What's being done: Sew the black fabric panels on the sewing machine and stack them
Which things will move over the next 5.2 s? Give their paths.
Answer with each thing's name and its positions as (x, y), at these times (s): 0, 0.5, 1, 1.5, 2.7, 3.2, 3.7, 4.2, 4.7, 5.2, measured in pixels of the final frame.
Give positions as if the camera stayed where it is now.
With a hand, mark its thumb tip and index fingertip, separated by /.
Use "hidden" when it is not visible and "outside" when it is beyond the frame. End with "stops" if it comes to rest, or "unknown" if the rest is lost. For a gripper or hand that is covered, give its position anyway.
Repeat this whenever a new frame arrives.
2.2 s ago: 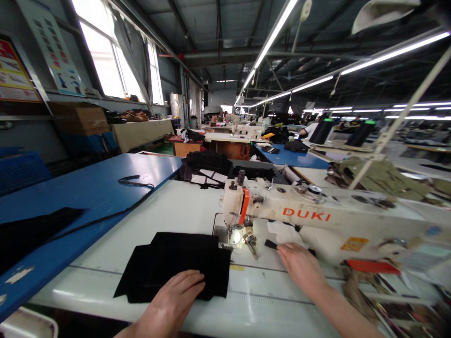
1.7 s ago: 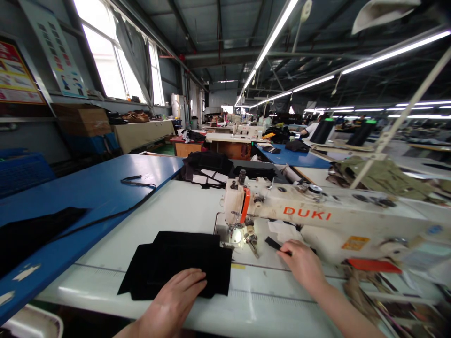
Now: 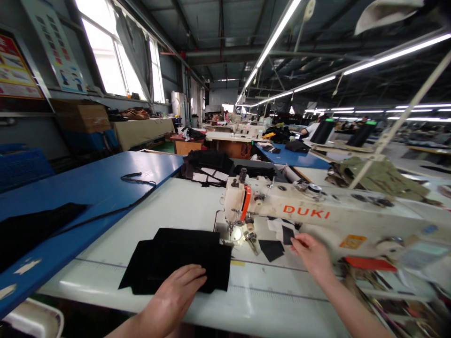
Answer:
large black notched fabric panel: (179, 260) (179, 260) (179, 260) (179, 260) (179, 260) (179, 260) (179, 260) (179, 260) (179, 260) (186, 250)
small black fabric patch: (271, 250) (271, 250) (271, 250) (271, 250) (285, 257) (292, 246) (268, 227) stops
small black fabric patch: (288, 235) (292, 239) (295, 243) (281, 273) (278, 263) (281, 261) stops
left hand: (194, 287)/(208, 279) (195, 288)/(209, 280) (194, 287)/(209, 279) (194, 288)/(207, 279) (193, 289)/(206, 279) (193, 288)/(208, 279) (193, 289)/(207, 279) (194, 289)/(206, 279) (195, 287)/(208, 280) (203, 275)/(216, 268)
right hand: (291, 238)/(293, 240) (292, 245)/(297, 251) (298, 246)/(301, 249) (292, 285)/(284, 279) (291, 271)/(282, 266) (303, 251)/(297, 247) (285, 249)/(280, 246) (295, 265)/(292, 268) (275, 227)/(272, 223) (229, 273)/(221, 258)

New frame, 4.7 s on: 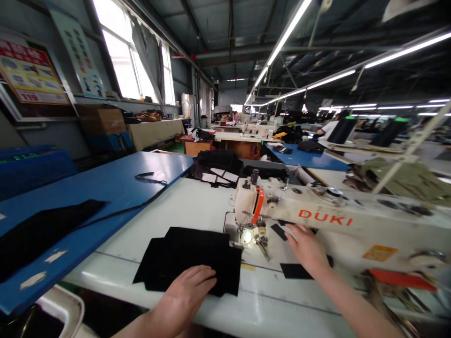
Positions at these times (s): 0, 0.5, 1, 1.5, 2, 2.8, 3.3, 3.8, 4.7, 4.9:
large black notched fabric panel: (192, 260) (197, 250) (218, 228) (218, 229) (219, 231) (220, 227) (220, 227) (222, 228) (218, 227) (217, 226)
left hand: (205, 288)/(218, 281) (213, 276)/(226, 270) (235, 250)/(243, 247) (230, 251)/(237, 250) (235, 252)/(242, 248) (233, 248)/(242, 244) (233, 249)/(242, 245) (238, 249)/(244, 248) (238, 230)/(236, 235) (238, 230)/(235, 235)
right hand: (288, 231)/(284, 227) (239, 276)/(231, 261) (257, 254)/(252, 243) (256, 248)/(248, 246) (265, 251)/(256, 248) (256, 252)/(245, 243) (255, 252)/(245, 244) (318, 270)/(311, 261) (255, 249)/(254, 255) (250, 246)/(247, 249)

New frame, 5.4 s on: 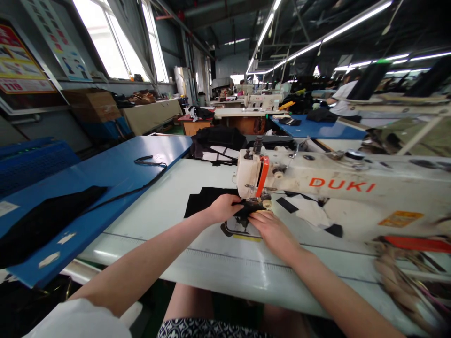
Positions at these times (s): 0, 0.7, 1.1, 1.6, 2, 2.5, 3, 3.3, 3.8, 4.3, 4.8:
left hand: (243, 206)/(242, 210) (242, 209)/(244, 211) (244, 213)/(246, 215) (241, 225)/(247, 222) stops
right hand: (258, 225)/(247, 221) (263, 224)/(248, 221) (263, 225)/(247, 221) (268, 220)/(257, 215) (259, 225)/(248, 218) (257, 224)/(247, 217) stops

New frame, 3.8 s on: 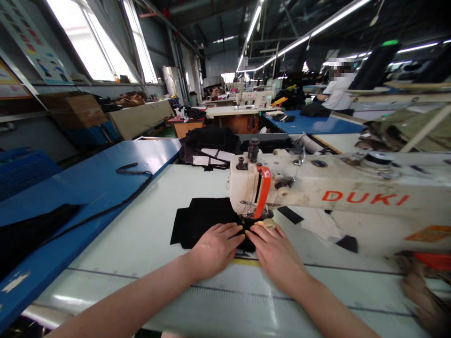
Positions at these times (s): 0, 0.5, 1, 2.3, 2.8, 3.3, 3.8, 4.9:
large black notched fabric panel: (214, 223) (213, 221) (214, 220) (214, 217) (216, 210) (217, 208) (218, 210) (212, 224)
right hand: (256, 244)/(245, 234) (256, 244)/(245, 232) (257, 242)/(245, 230) (257, 244)/(245, 235) (256, 239)/(246, 228) (256, 239)/(245, 227) (257, 239)/(246, 227) (270, 243)/(261, 242)

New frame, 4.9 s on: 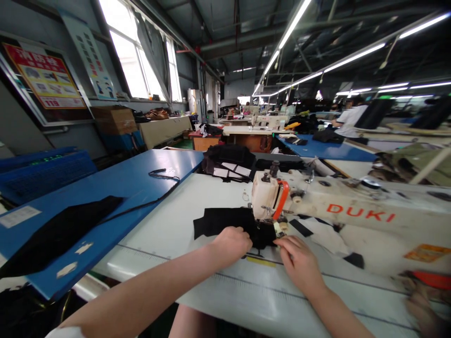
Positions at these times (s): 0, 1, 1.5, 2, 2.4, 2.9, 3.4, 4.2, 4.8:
large black notched fabric panel: (233, 225) (227, 225) (231, 225) (230, 227) (227, 226) (226, 226) (227, 226) (207, 251) (203, 258)
thread snips with pink grip: hidden hidden hidden (316, 263) (262, 231) (259, 230) (261, 231) (263, 246) (261, 261)
left hand: (243, 245)/(244, 249) (243, 237)/(257, 236) (244, 240)/(257, 238) (246, 240)/(256, 238) (245, 241)/(253, 239) (244, 241)/(254, 240) (244, 241)/(253, 240) (213, 279)/(227, 271) (231, 262)/(231, 258)
right hand: (283, 246)/(275, 245) outside unknown

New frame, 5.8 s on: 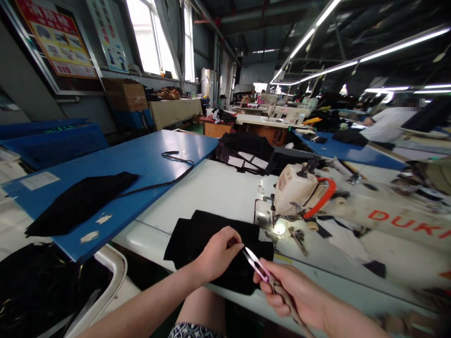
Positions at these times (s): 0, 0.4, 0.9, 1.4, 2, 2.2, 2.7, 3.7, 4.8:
large black notched fabric panel: (220, 248) (220, 248) (220, 251) (223, 254) (218, 257) (218, 257) (236, 260) (251, 289) (196, 277)
thread snips with pink grip: (258, 267) (260, 265) hidden hidden (389, 307) (389, 307) (389, 307) hidden hidden
left hand: (241, 245)/(242, 246) (243, 251)/(243, 253) outside (237, 292)/(251, 275) (229, 302)/(240, 291) (228, 304)/(240, 290) (240, 255)/(237, 264) (198, 332)/(209, 304) (220, 242)/(219, 239)

